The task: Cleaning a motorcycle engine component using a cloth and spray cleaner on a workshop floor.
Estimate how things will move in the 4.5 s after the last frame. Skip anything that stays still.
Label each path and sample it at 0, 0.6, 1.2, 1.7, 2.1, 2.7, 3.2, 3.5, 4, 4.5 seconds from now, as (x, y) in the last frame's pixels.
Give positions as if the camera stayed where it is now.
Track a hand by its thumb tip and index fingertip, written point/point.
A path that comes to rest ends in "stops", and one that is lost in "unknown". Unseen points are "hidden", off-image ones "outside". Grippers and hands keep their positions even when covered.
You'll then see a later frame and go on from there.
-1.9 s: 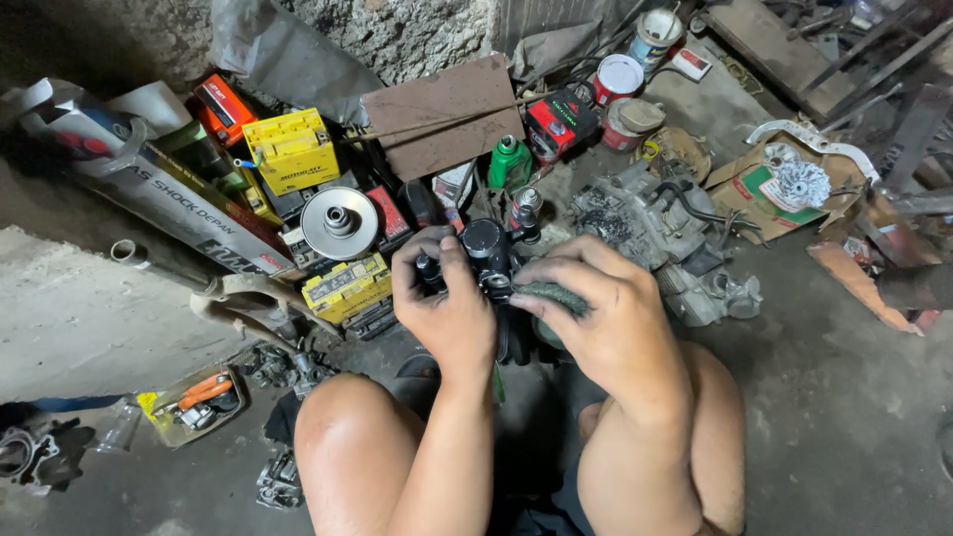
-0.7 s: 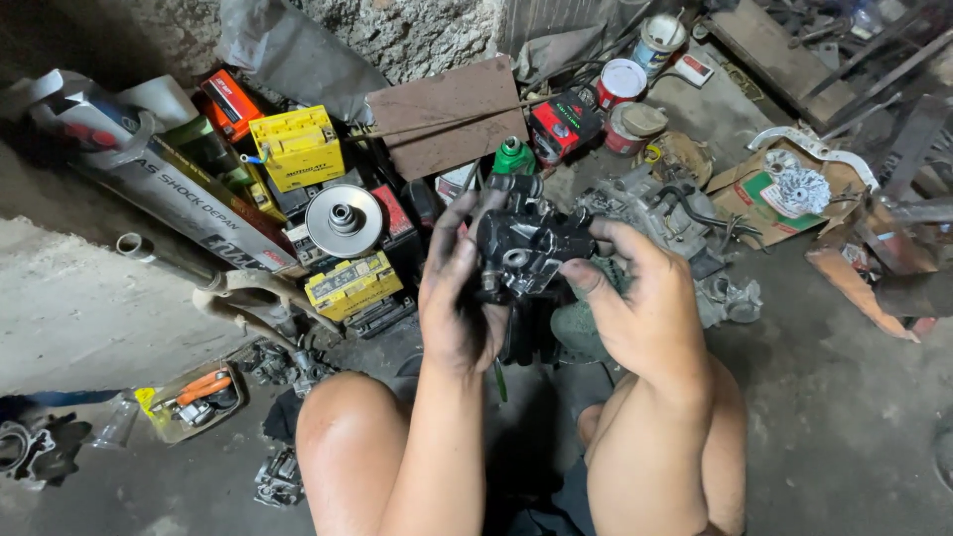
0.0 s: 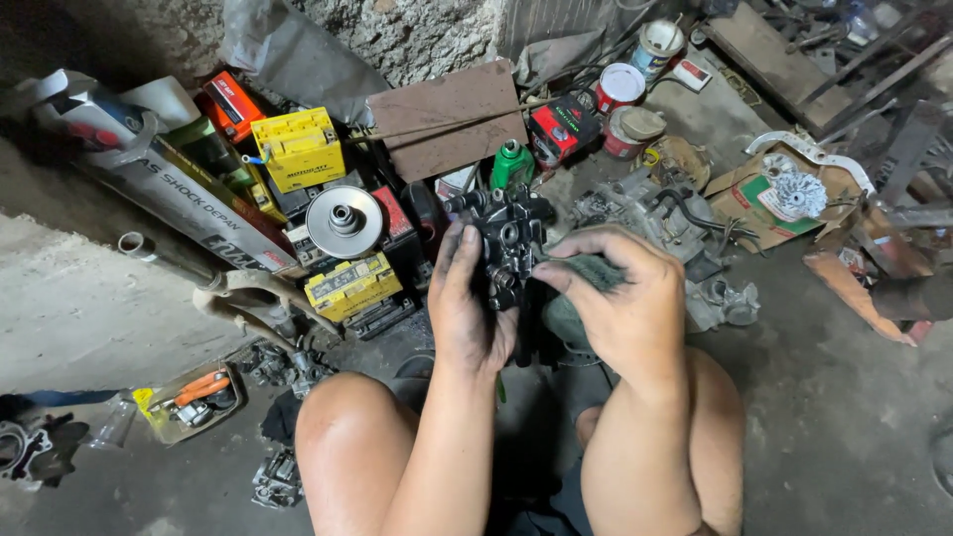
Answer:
black brake caliper: (503, 243) (506, 244) (496, 243) (508, 252) (492, 243) (424, 229) (429, 244) (437, 252) (490, 246) (529, 245)
dark green cleaning cloth: (581, 292) (576, 291) (552, 324) (555, 311) (539, 314) (591, 285) (557, 303) (548, 326) hidden hidden
left hand: (471, 230)/(472, 212) (488, 235)/(469, 216) (481, 234)/(454, 216) (476, 242)/(475, 217) (456, 227)/(458, 209) (389, 226)/(397, 214) (392, 226)/(403, 215) (409, 228)/(421, 208) (474, 255)/(463, 216) (531, 284)/(512, 215)
right hand: (537, 269)/(556, 253) (545, 256)/(547, 245) (536, 263)/(514, 257) (540, 252)/(536, 239) (519, 259)/(511, 251) (646, 206)/(648, 188) (555, 255)/(558, 246) (540, 284)/(550, 267) (549, 249)/(532, 235) (546, 231)/(543, 212)

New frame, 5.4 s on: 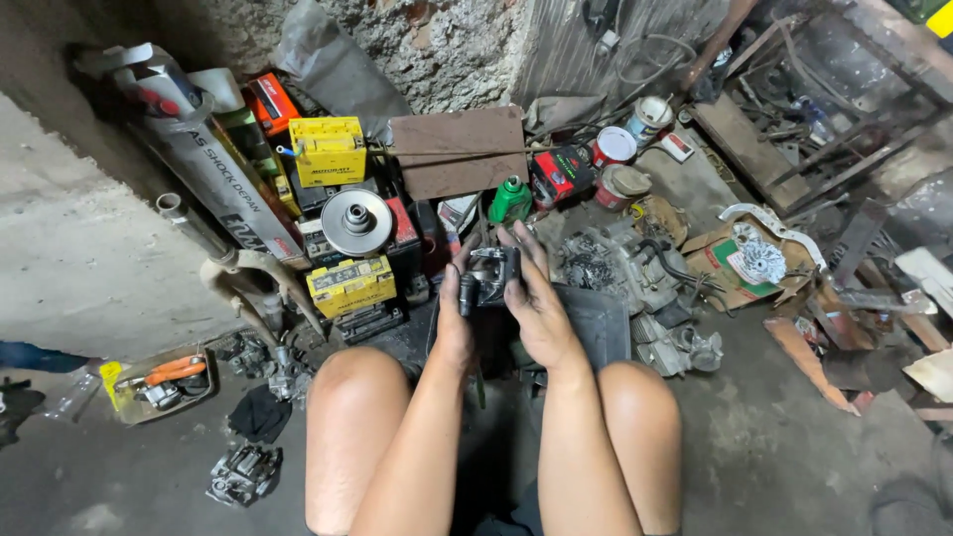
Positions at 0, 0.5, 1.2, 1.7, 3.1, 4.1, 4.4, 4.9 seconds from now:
black brake caliper: (490, 275) (489, 275) (501, 265) (502, 263) (525, 257) (498, 285) (495, 288) (497, 293)
dark green cleaning cloth: (532, 372) (532, 372) (532, 372) hidden hidden hidden (547, 298) (598, 306)
left hand: (451, 267)/(472, 236) (444, 262)/(473, 222) (455, 258)/(456, 228) (454, 264)/(435, 237) (515, 251)/(513, 244) (483, 264)/(490, 266) stops
right hand: (506, 281)/(499, 238) (501, 299)/(494, 246) (535, 258)/(538, 232) (544, 251)/(537, 226) (561, 266)/(565, 242) (526, 332)/(528, 317) (547, 302)/(552, 289) (603, 314)/(613, 295)

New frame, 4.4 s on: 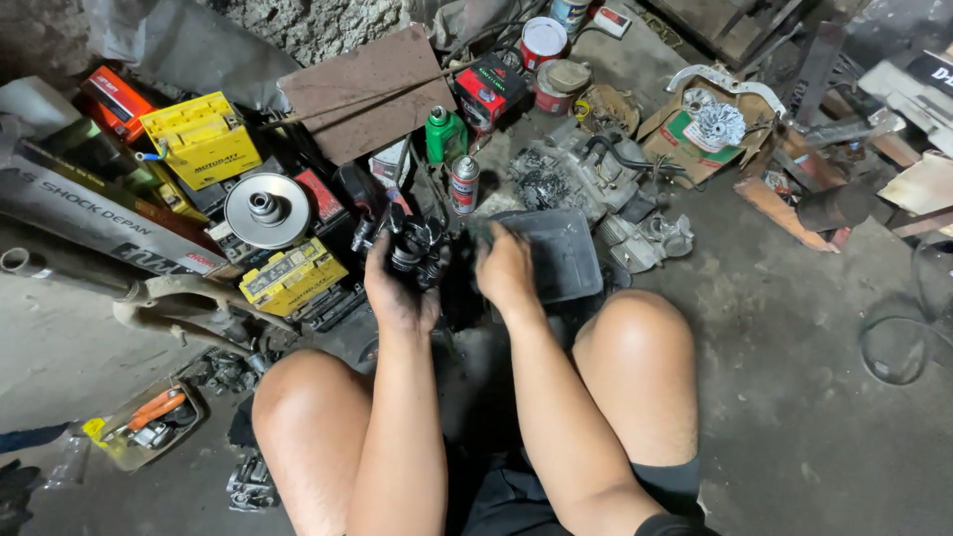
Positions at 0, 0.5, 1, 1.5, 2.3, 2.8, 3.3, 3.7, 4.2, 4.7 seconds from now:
black brake caliper: (410, 246) (412, 251) (411, 252) (390, 255) (373, 256) (380, 252) (390, 255) (393, 257) (403, 254) (402, 254)
dark green cleaning cloth: (481, 237) (541, 229) (523, 247) (523, 247) (523, 247) (523, 247) (523, 247) (516, 239) (520, 248) (550, 218)
left hand: (381, 227)/(396, 230) (382, 230)/(398, 231) (382, 232)/(400, 233) (348, 242)/(373, 229) (321, 251)/(353, 227) (336, 246)/(360, 232) (350, 250)/(371, 230) (355, 249)/(376, 228) (362, 245)/(387, 227) (365, 242)/(388, 224)
right hand: (482, 242)/(486, 225) (548, 236)/(556, 212) (480, 263)/(488, 262) (468, 289)/(466, 287) (477, 269)/(474, 274) (482, 269)/(479, 270) (472, 275)/(471, 273) (506, 244)/(529, 236) (518, 257)/(533, 254) (589, 214)/(590, 207)

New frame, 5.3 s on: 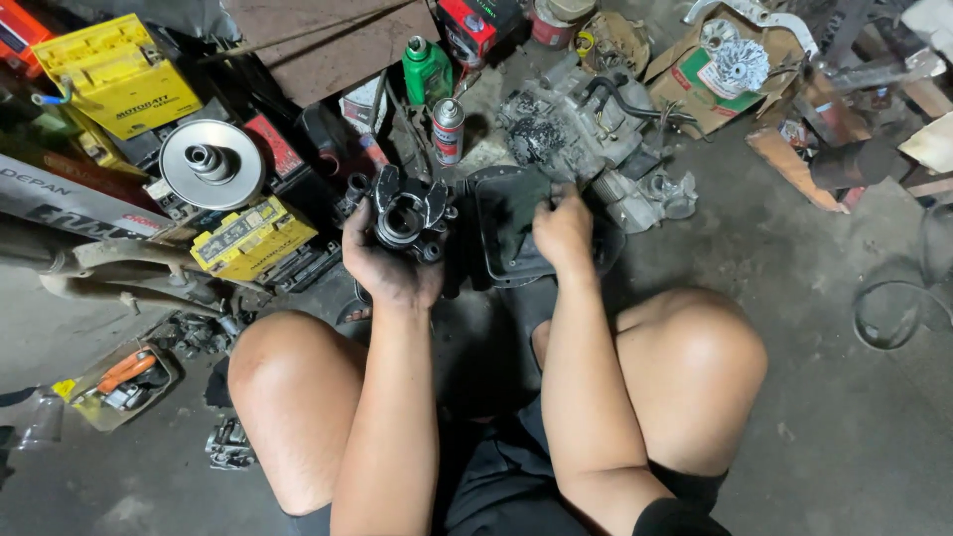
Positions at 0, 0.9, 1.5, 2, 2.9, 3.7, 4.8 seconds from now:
black brake caliper: (402, 216) (389, 213) (373, 203) (361, 210) (421, 181) (430, 182) (412, 174)
left hand: (359, 200)/(387, 184) (349, 175)/(337, 194) (383, 193)/(359, 185) (324, 203)/(350, 187) (374, 213)/(408, 195) (342, 198)/(358, 195) (364, 177)/(375, 165)
right hand: (545, 205)/(551, 194) (414, 220)/(414, 190) (389, 203)/(399, 174) (409, 187)/(385, 167) (470, 151)/(436, 143) (477, 166)/(459, 162) (467, 150)/(452, 154)

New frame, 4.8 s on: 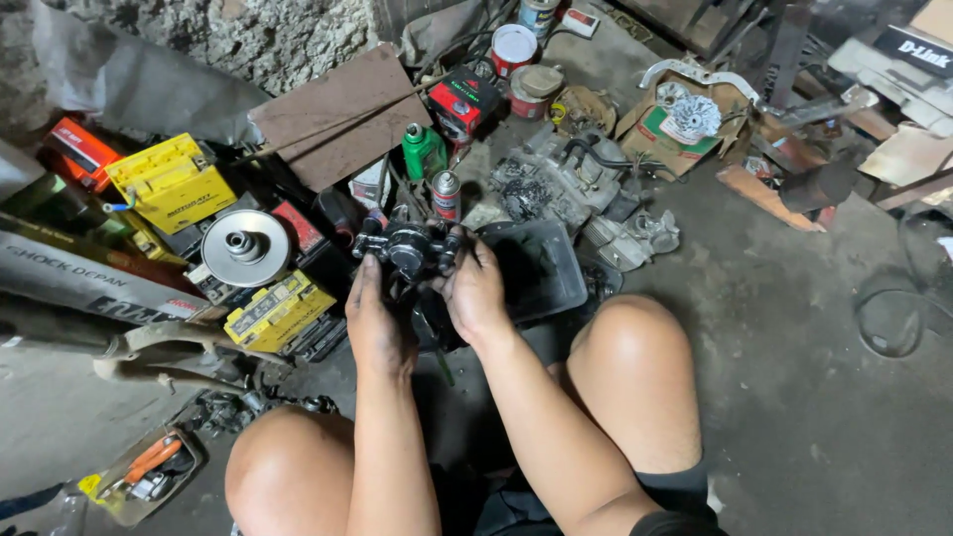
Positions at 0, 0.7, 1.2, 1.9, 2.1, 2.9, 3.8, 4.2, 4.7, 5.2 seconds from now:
black brake caliper: (408, 249) (384, 242) (383, 250) (389, 261) (404, 258) (415, 245) (446, 163) (423, 141) (403, 141) (383, 158)
left hand: (367, 256)/(375, 244) (309, 253)/(363, 218) (336, 236)/(367, 221) (352, 237)/(374, 234) (371, 241)/(395, 237) (391, 236)/(412, 231) (462, 160)/(444, 166) (432, 147)/(420, 143) (413, 148)/(400, 138) (397, 159)/(378, 155)
right hand: (454, 223)/(442, 228) (433, 223)/(416, 205) (422, 242)/(405, 221) (448, 235)/(432, 224) (443, 233)/(428, 219) (433, 217)/(424, 215) (508, 196)/(512, 197) (466, 226)/(467, 232) (437, 210)/(441, 214) (470, 215)/(479, 212)

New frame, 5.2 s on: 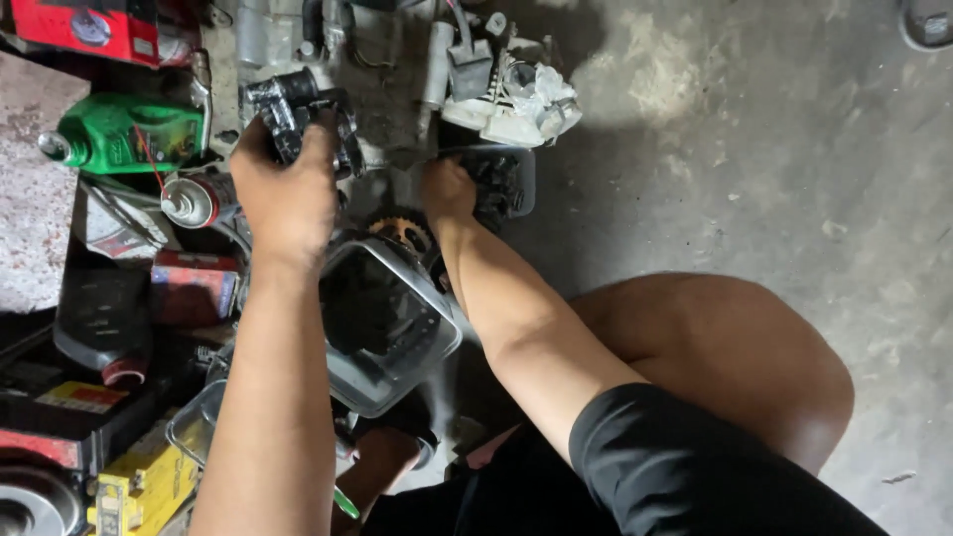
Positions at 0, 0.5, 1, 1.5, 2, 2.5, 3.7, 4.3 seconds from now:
black brake caliper: (304, 122) (274, 144) (243, 198) (263, 333) (319, 342) (329, 333) (353, 335) (353, 339)
small metal clip: hidden (392, 183) (341, 163) (351, 286) (354, 312) (363, 307) (367, 313) (364, 323)
left hand: (319, 123)/(299, 117) (293, 136)/(276, 140) (254, 177)/(259, 190) (189, 302)/(264, 284) (271, 324)/(321, 312) (275, 323)/(310, 313) (300, 323)/(329, 307) (301, 331)/(328, 305)
right hand: (440, 170)/(450, 165) (418, 190)/(420, 197) (346, 175)/(347, 160) (353, 283)/(353, 268) (362, 311)/(358, 293) (372, 311)/(365, 281) (381, 315)/(376, 301) (379, 322)/(375, 305)

